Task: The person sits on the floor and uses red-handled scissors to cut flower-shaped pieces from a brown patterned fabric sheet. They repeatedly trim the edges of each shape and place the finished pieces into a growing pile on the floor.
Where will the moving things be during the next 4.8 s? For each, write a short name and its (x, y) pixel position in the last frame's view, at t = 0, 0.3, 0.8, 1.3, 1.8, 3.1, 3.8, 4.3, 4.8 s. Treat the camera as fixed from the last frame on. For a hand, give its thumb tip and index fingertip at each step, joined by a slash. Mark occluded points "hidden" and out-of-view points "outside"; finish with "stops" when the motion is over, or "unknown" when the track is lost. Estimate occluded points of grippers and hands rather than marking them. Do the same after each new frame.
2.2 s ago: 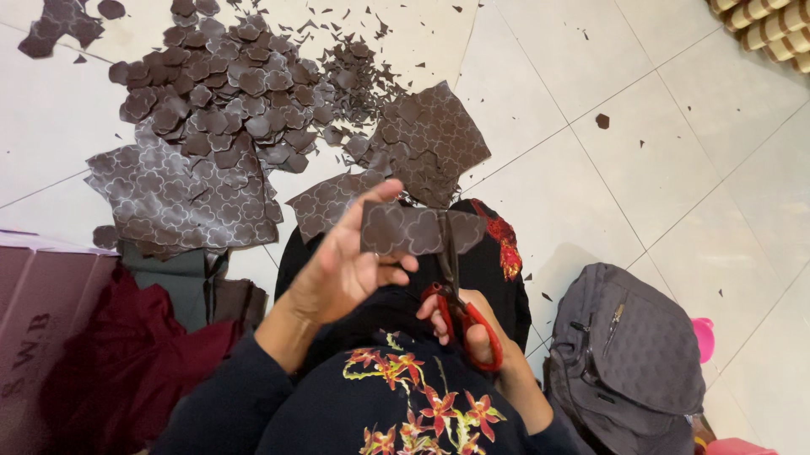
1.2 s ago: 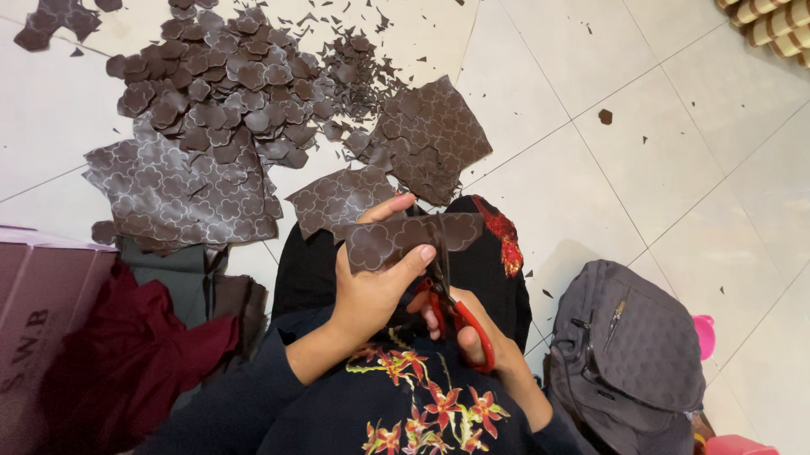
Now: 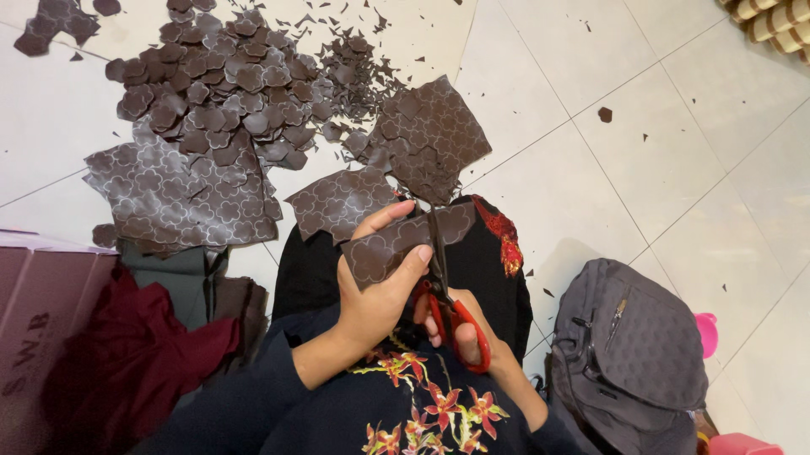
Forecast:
small brown patterned fabric piece: (405, 241) (406, 242) (405, 243) (401, 246) (391, 249) (401, 248) (400, 246) (404, 229) (407, 220)
left hand: (425, 250)/(409, 208) (425, 252)/(410, 211) (425, 251)/(411, 215) (427, 251)/(417, 216) (423, 250)/(418, 221) (423, 264)/(421, 257) (432, 265)/(429, 261) (423, 263)/(418, 250) (424, 251)/(424, 225)
right hand: (477, 331)/(425, 321) (477, 325)/(425, 320) (474, 324)/(427, 320) (472, 333)/(429, 320) (450, 284)/(440, 315) (480, 333)/(424, 299) (490, 335)/(435, 315) (497, 335)/(454, 323) (481, 328)/(451, 323)

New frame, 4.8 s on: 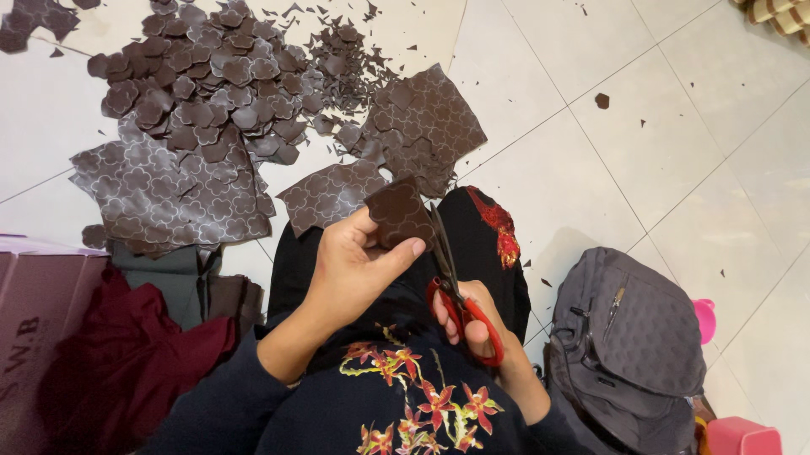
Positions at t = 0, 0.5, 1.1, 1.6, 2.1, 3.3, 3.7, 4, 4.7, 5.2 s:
small brown patterned fabric piece: (400, 214) (404, 204) (432, 225) (435, 228) (434, 228) (433, 227) (431, 227) (430, 229) (420, 229) (418, 226)
left hand: (418, 245)/(418, 218) (413, 236)/(402, 229) (425, 250)/(414, 258) (428, 250)/(415, 261) (430, 249)/(417, 255) (428, 241)/(423, 231) (426, 245)/(413, 225) (426, 244)/(414, 220) (418, 236)/(407, 190) (419, 231)/(408, 183)
right hand: (477, 322)/(447, 317) (487, 324)/(431, 291) (485, 336)/(430, 294) (493, 333)/(449, 307) (488, 331)/(452, 311) (481, 320)/(442, 297) (493, 318)/(454, 305) (454, 293)/(457, 308) (492, 319)/(451, 309) (489, 319)/(454, 313)

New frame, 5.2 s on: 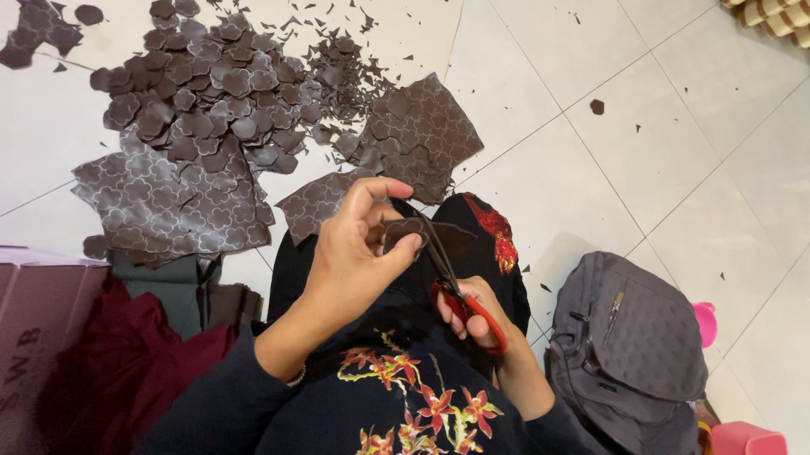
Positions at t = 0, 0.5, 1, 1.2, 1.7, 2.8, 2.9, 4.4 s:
red-handled scissors: (452, 284) (443, 287) (422, 281) (424, 272) (437, 252) (428, 248) (430, 248) (426, 276)
small brown patterned fabric piece: (415, 234) (414, 237) (380, 234) (373, 237) (368, 237) (365, 226) (378, 220) (399, 238)
left hand: (416, 240)/(405, 192) (412, 242)/(401, 199) (386, 238)/(371, 204) (379, 235)/(368, 206) (327, 207)/(332, 192) (371, 230)/(372, 209) (384, 227)/(379, 211) (405, 238)/(402, 236)
right hand: (487, 324)/(452, 318) (482, 321)/(441, 325) (454, 292)/(429, 325) (466, 272)/(425, 312) (467, 239)/(437, 276) (438, 244)/(420, 276) (436, 246)/(417, 274) (436, 308)/(403, 284)

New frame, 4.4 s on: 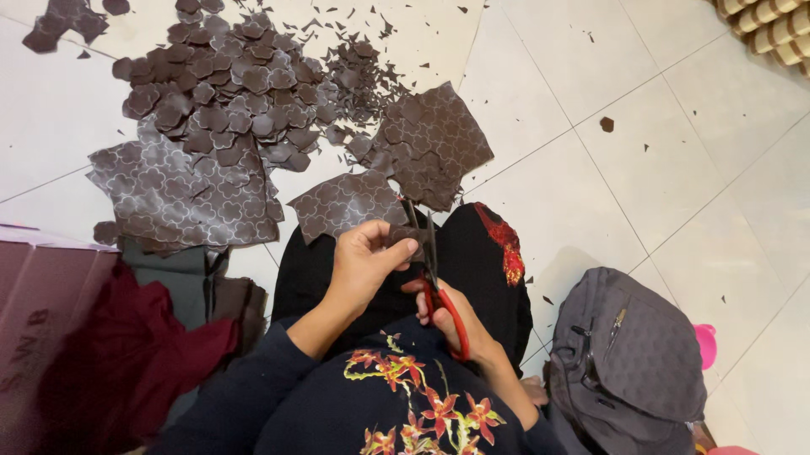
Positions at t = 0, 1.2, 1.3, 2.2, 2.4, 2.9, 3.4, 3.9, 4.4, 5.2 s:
left hand: (412, 242)/(409, 239) (418, 250)/(415, 249) (418, 250)/(415, 249) (411, 241)/(404, 234) (415, 244)/(406, 237) (417, 244)/(405, 243) (420, 249)/(408, 246) (420, 249)/(408, 248) (416, 246)/(404, 245) (403, 239)/(397, 223)
right hand: (442, 313)/(408, 288) (458, 319)/(421, 312) (459, 318)/(424, 315) (448, 319)/(411, 289) (442, 319)/(407, 290) (449, 323)/(415, 305) (454, 321)/(412, 300) (462, 323)/(418, 310) (458, 322)/(414, 309) (465, 309)/(427, 302)

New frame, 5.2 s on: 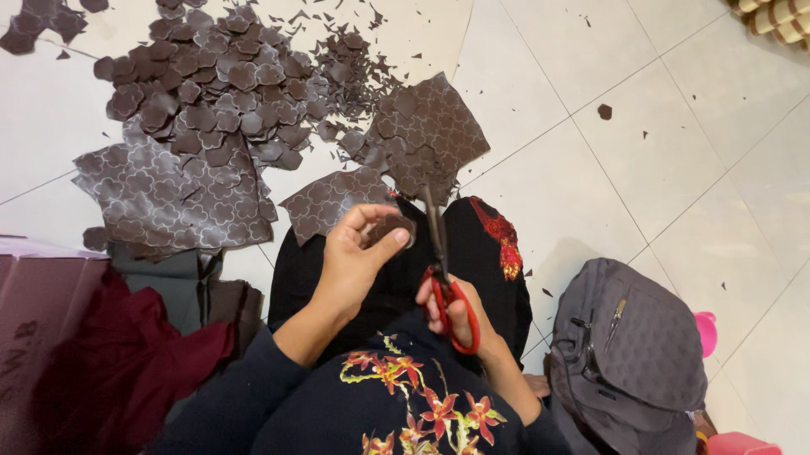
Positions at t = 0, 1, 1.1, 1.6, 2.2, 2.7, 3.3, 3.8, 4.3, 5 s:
red-handled scissors: (443, 273) (427, 279) (427, 278) (430, 277) (431, 277) (426, 277) (427, 276) (431, 278) (431, 276) (443, 246)
small brown patterned fabric piece: (392, 231) (399, 234) (399, 233) (400, 234) (397, 233) (396, 234) (400, 236) (398, 237) (393, 233) (344, 200)
left hand: (399, 238)/(392, 221) (403, 237)/(396, 224) (404, 238)/(397, 223) (406, 239)/(401, 224) (402, 239)/(395, 225) (402, 237)/(392, 218) (406, 241)/(393, 222) (407, 243)/(395, 215) (402, 242)/(393, 214) (335, 192)/(341, 178)
right hand: (464, 307)/(425, 300) (440, 313)/(405, 294) (441, 314)/(405, 296) (456, 311)/(421, 311) (455, 304)/(429, 317) (439, 313)/(401, 288) (444, 313)/(407, 297) (460, 315)/(428, 312) (457, 310)/(439, 319) (470, 236)/(426, 266)

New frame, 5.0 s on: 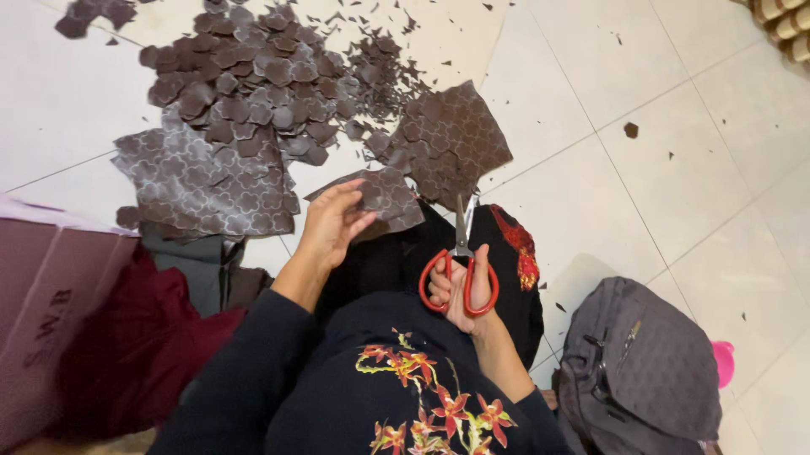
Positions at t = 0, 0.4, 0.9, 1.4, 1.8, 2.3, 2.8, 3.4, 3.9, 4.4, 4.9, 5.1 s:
red-handled scissors: (461, 252) (459, 250) (458, 249) (457, 249) (455, 265) (524, 274) (550, 278) (557, 277) (471, 305) (462, 313) (465, 312) (476, 308)
small brown patterned fabric piece: (367, 198) (266, 140) hidden hidden hidden hidden hidden hidden hidden hidden hidden hidden
brown flower-patterned fabric sheet: (376, 203) (376, 203) (377, 202) (384, 200) (454, 213) (478, 231) (499, 235) (477, 245) (399, 152) (402, 155) (401, 156) (408, 149)
left hand: (359, 190)/(366, 177) (262, 130)/(247, 119) (376, 228)/(347, 175) (364, 224)/(330, 200) (422, 248)/(396, 204) (420, 267)/(430, 253) (433, 289)/(444, 276) (430, 285)/(438, 291) (416, 238)/(423, 223) (426, 248)/(434, 226) (424, 250)/(433, 227) (406, 253)/(420, 221)
right hand: (488, 244)/(442, 270) (482, 240)/(441, 267) (470, 243)/(439, 267) (460, 246)/(436, 265) (456, 263)/(435, 262) (474, 278)/(470, 285) (498, 286)/(492, 288) (506, 285)/(520, 270) (467, 332)/(450, 312) (462, 347)/(453, 330) (471, 347)/(449, 330) (484, 346)/(460, 324)

